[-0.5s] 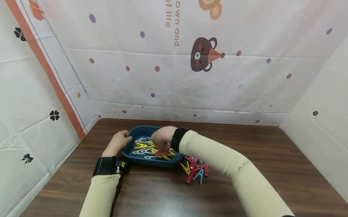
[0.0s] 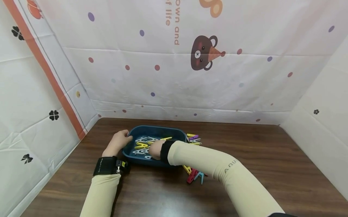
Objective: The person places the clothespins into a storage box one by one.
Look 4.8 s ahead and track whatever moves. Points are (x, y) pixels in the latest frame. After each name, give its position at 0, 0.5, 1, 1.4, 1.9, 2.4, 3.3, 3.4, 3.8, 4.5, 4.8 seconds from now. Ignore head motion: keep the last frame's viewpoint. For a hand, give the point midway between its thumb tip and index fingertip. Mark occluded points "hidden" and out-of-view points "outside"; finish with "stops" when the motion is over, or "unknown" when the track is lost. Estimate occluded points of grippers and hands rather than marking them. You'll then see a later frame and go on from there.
pale gray-blue clothespin: (201, 155) (201, 155) (201, 155) (201, 155) (202, 155) (204, 144) hidden hidden hidden (142, 138) (142, 138)

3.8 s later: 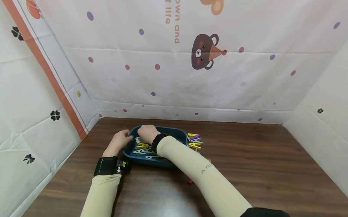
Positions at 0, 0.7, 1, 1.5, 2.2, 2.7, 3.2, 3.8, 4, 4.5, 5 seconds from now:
red clothespin: (208, 167) (208, 167) (209, 169) (209, 166) (172, 128) (149, 138) (153, 138) stops
right hand: (142, 138) (201, 156) (210, 171) (212, 167) (173, 133) (150, 140) (152, 132) (196, 150) (205, 163) (203, 180) (203, 179)

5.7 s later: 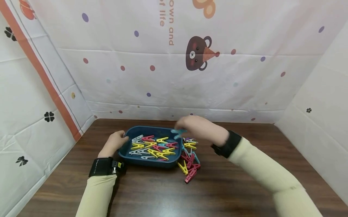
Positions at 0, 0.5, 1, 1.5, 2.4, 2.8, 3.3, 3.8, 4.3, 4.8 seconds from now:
teal clothespin: (178, 133) (137, 143) stops
red clothespin: (190, 176) (190, 176) (190, 176) (190, 176) (189, 176) (182, 157) (151, 131) (156, 146) stops
right hand: (178, 138) (140, 144) (136, 143) (173, 150) (192, 176) (183, 160) (156, 135) (153, 144) (149, 144) (150, 144)

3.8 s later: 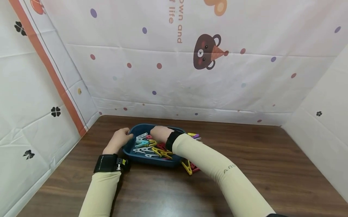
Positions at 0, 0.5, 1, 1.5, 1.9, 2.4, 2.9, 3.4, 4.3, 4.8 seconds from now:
red clothespin: (195, 162) (195, 162) (195, 162) (195, 162) (195, 162) (195, 162) (193, 160) (192, 143) (144, 148) (144, 154)
right hand: (157, 143) (154, 142) (154, 143) (184, 142) (203, 161) (199, 163) (197, 167) (193, 147) (145, 150) (142, 152)

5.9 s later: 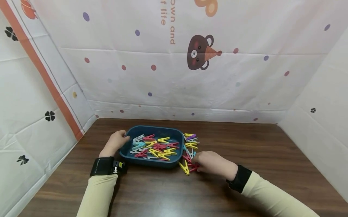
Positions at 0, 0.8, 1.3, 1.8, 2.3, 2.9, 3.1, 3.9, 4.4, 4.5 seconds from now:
red clothespin: (194, 168) (188, 142) (146, 139) (146, 145) stops
yellow clothespin: (185, 168) (185, 168) (185, 168) (185, 168) (185, 168) (185, 168) (185, 168) (185, 169) (159, 142) (151, 144)
right hand: (197, 171) (188, 149) (152, 143) (146, 145) (154, 143) (192, 157) (191, 164) (186, 173) (159, 146) (152, 147)

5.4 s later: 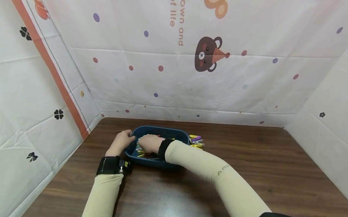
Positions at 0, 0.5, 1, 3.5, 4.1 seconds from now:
teal clothespin: (202, 161) (202, 161) (202, 161) hidden (152, 153)
right hand: (144, 152) (167, 143) (200, 153) unknown

